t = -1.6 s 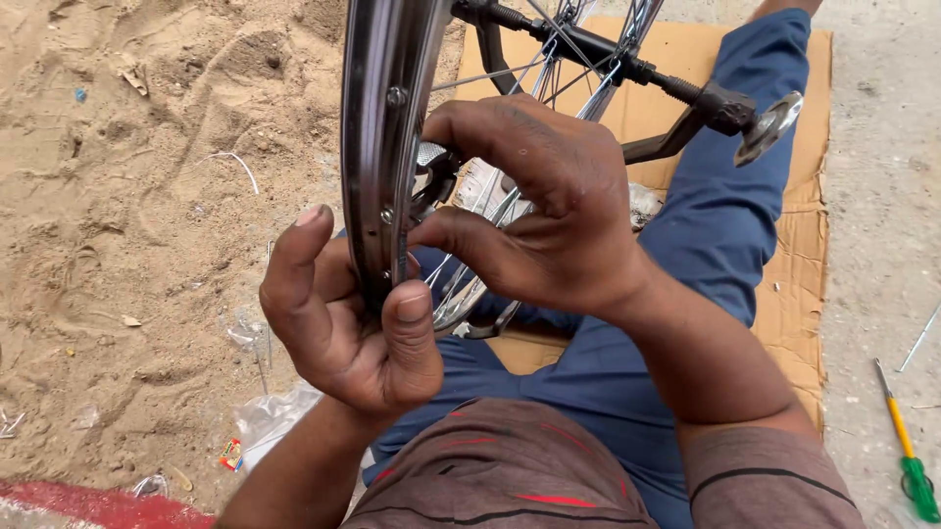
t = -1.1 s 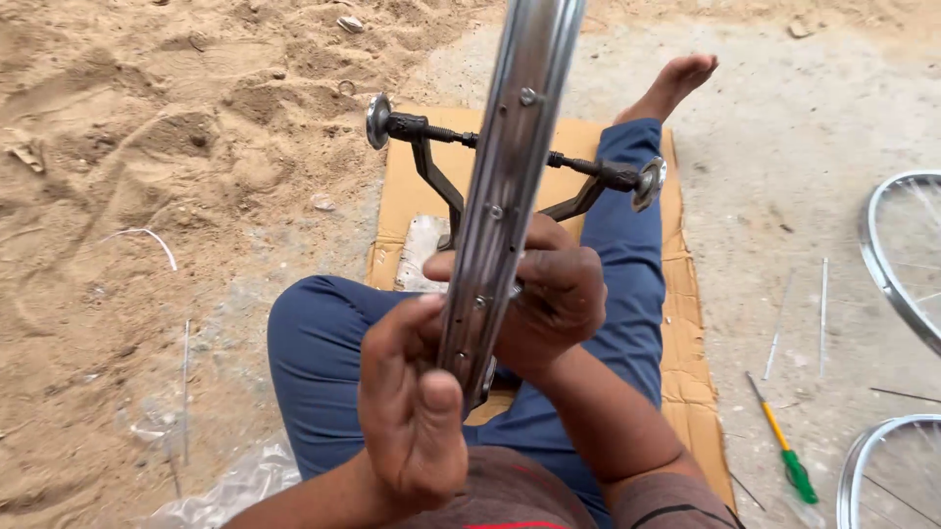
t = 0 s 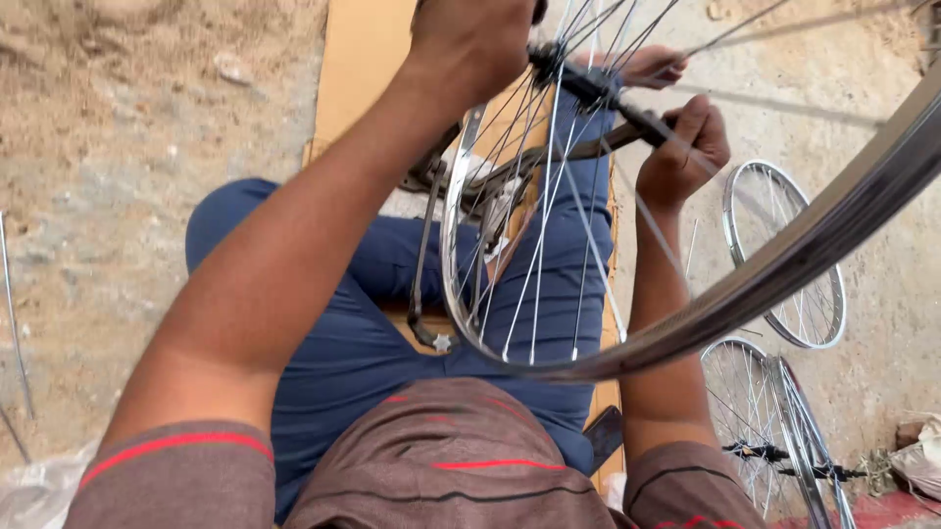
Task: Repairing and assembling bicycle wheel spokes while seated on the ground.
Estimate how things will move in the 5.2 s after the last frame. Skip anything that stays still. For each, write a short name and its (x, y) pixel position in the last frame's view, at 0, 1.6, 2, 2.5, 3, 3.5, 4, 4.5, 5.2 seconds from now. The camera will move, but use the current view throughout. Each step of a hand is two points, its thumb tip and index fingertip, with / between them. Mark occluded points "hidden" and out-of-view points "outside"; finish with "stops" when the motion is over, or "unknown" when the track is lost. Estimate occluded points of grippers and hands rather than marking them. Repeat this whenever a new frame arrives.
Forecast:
chrome spoked bicycle wheel: (588, 88) (452, 206) (619, 229) (617, 225) (621, 221) (625, 221) (626, 222) (617, 222) (606, 237)
left hand: (506, 18)/(514, 22) (451, 136)/(453, 118) (461, 258)/(456, 233) (465, 255)/(455, 220) (465, 255)/(453, 218) (465, 254)/(453, 217) (466, 254)/(452, 214) (465, 251)/(455, 215) (497, 257)/(502, 245)
right hand: (697, 99)/(668, 120) (480, 267)/(471, 256) (497, 298)/(493, 267) (520, 346)/(518, 308) (519, 340)/(515, 311) (510, 338)/(519, 311) (514, 353)/(528, 319) (538, 334)/(530, 310) (542, 261)/(519, 230)

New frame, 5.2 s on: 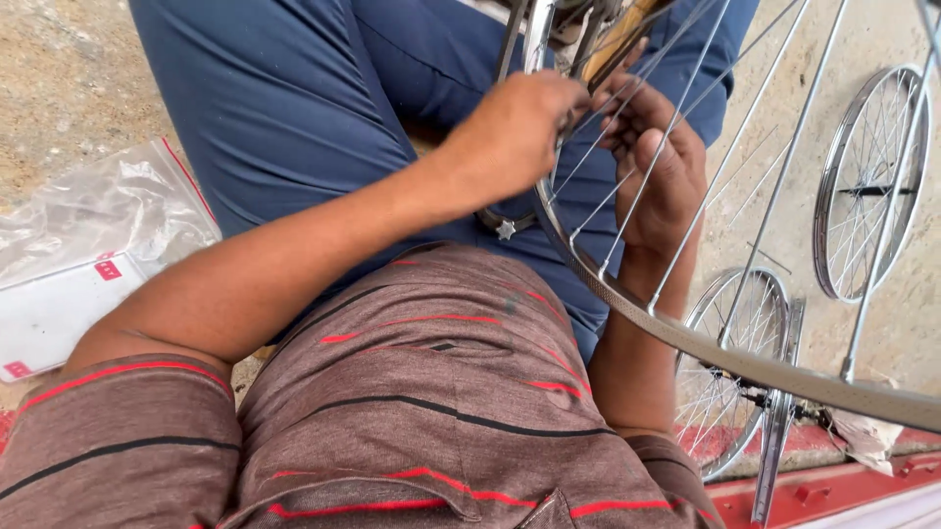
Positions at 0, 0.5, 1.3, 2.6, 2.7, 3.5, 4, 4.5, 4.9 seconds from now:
chrome spoked bicycle wheel: (750, 132) (771, 114) outside outside outside outside outside outside outside
round metal spoke wrench: hidden (554, 157) (556, 187) hidden hidden hidden hidden (551, 195) (553, 181)
left hand: (571, 117)/(582, 102) (551, 166)/(558, 136) (567, 201)/(571, 142) (582, 181)/(582, 177) (579, 182)/(588, 179) (562, 187)/(575, 164) (553, 217)/(558, 200) (553, 224)/(545, 194) (557, 193)/(573, 177)
right hand: (654, 140)/(621, 84) (642, 155)/(612, 94) (642, 180)/(606, 123) (615, 149)/(592, 86) (615, 150)/(595, 85) (612, 153)/(588, 91) (611, 161)/(581, 100) (606, 161)/(572, 97) (600, 160)/(567, 100)

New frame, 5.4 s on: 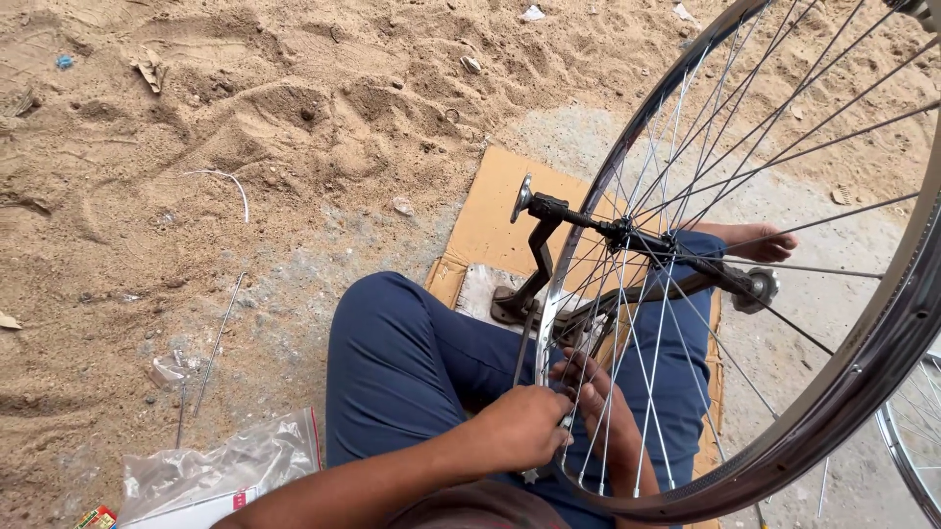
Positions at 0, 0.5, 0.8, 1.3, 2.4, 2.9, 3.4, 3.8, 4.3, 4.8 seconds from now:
round metal spoke wrench: (566, 422) (570, 431) (569, 448) (570, 431) (565, 441) (564, 434) (563, 401) (549, 414) hidden hidden
left hand: (569, 436)/(560, 418) (595, 462)/(564, 429) (560, 445)/(605, 447) (579, 422)/(579, 423) (573, 454)/(576, 452) (574, 445)/(557, 414) (554, 394)/(568, 379) (555, 420)/(559, 401) (552, 455)/(565, 454) (506, 405)/(510, 396)
right hand: (588, 386)/(568, 352) (592, 391)/(568, 363) (603, 395)/(568, 374) (590, 389)/(566, 359) (588, 393)/(564, 368) (584, 393)/(566, 361) (588, 392)/(566, 362) (586, 393)/(565, 361) (603, 409)/(570, 383) (588, 418)/(567, 375)

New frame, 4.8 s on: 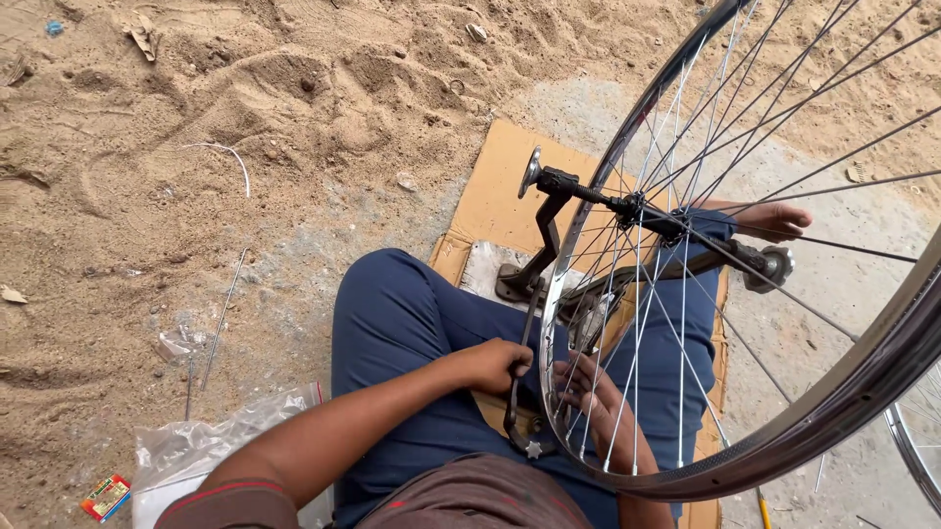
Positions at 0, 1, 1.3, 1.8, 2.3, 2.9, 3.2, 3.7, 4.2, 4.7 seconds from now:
chrome spoked bicycle wheel: (654, 219) (645, 218) (647, 205) (655, 214) (691, 279) (689, 303) (694, 304) (662, 221) (651, 224) (646, 230)
round metal spoke wrench: hidden hidden hidden (513, 335) (541, 317) (568, 354) (563, 364) (568, 384) (541, 323) (555, 344)
left hand: (511, 382)/(516, 374) (540, 434)/(551, 438) (473, 393)/(485, 379) (507, 326)/(522, 320) (526, 303)/(541, 295) (558, 352)/(561, 341) (554, 367)/(556, 348) (563, 398)/(581, 371) (534, 330)/(550, 319) (549, 357)/(562, 338)
right hand: (592, 395)/(573, 353) (566, 388)/(565, 344) (577, 384)/(569, 336) (581, 367)/(576, 326) (601, 348)/(587, 313) (606, 331)/(591, 298) (604, 331)/(591, 299) (613, 345)/(599, 312) (599, 350)/(588, 319) (591, 352)/(581, 324)

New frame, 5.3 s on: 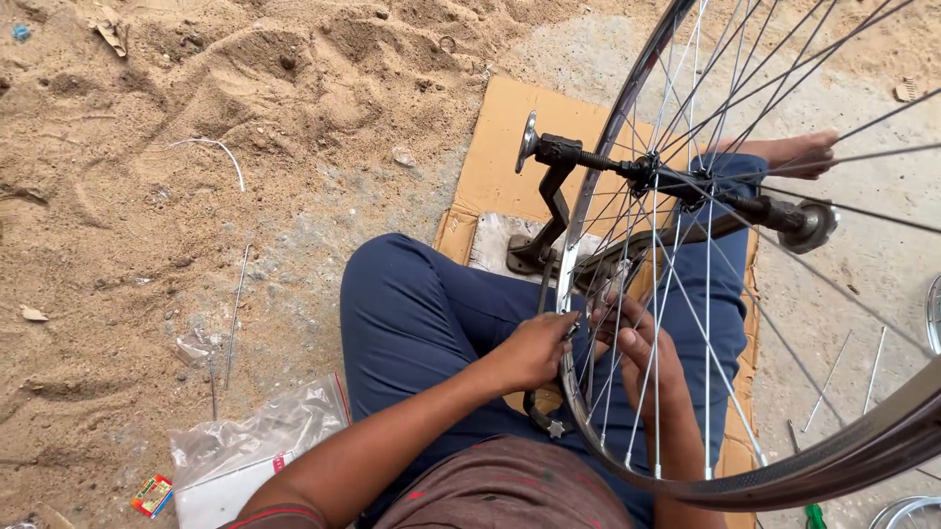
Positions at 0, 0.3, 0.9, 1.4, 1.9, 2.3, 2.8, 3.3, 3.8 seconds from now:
chrome spoked bicycle wheel: (673, 182) (677, 179) (675, 183) (682, 187) (680, 182) (678, 184) (703, 180) (694, 190) (671, 182)
round metal spoke wrench: (575, 326) (570, 334) (575, 341) (576, 362) (576, 355) (581, 358) (596, 349) (589, 365) (602, 364)
left hand: (573, 349)/(582, 311) (579, 352)/(565, 340) (572, 346)/(585, 327) (563, 364)/(573, 351) (581, 374)/(567, 364) (589, 370)/(580, 356) (581, 352)/(594, 336) (587, 370)/(580, 355) (619, 387)/(601, 354)
right hand: (626, 332)/(610, 298) (630, 331)/(613, 299) (637, 340)/(615, 307) (647, 345)/(621, 310) (648, 341)/(621, 311) (653, 336)/(619, 310) (665, 344)/(631, 313) (661, 347)/(633, 314) (682, 336)/(638, 309)

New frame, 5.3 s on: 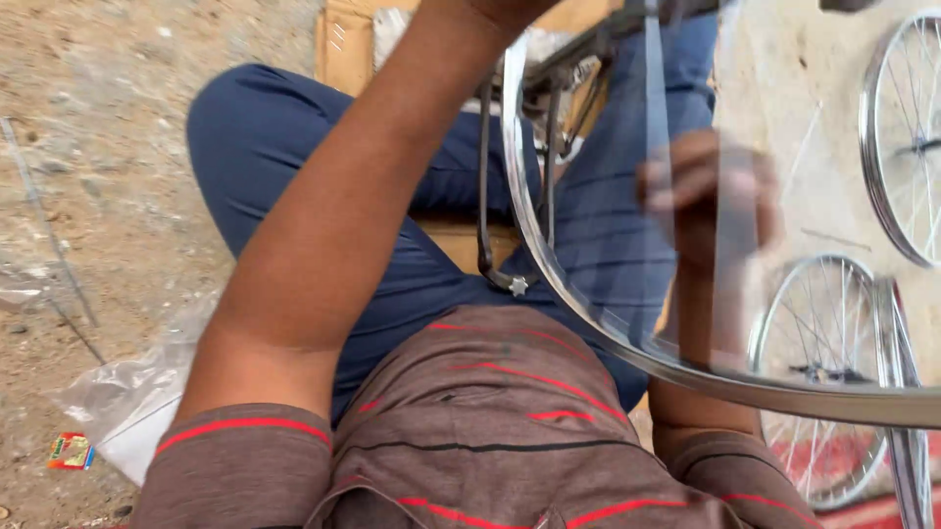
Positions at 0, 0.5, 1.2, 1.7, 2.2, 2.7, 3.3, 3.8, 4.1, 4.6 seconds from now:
chrome spoked bicycle wheel: (720, 118) (719, 118) (697, 74) (699, 73) (696, 83) (683, 74) (679, 32) outside outside outside
round metal spoke wrench: hidden hidden hidden hidden hidden hidden (449, 169) (482, 172) (487, 175) (489, 183)
left hand: (522, 12)/outside (482, 154)/(464, 124) (483, 172)/(479, 146) (483, 173)/(479, 144) (482, 174)/(475, 142) (481, 170)/(474, 142) (483, 172)/(449, 120) (470, 163)/(480, 136) (478, 168)/(486, 154) (479, 165)/(488, 165)
right hand: (717, 150)/(648, 178) (534, 203)/(539, 186) (534, 275)/(531, 239) (538, 276)/(532, 239) (536, 277)/(532, 247) (587, 327)/(608, 305) (569, 188)/(569, 136) (527, 179)/(519, 130) (522, 183)/(516, 133) (527, 184)/(519, 140)

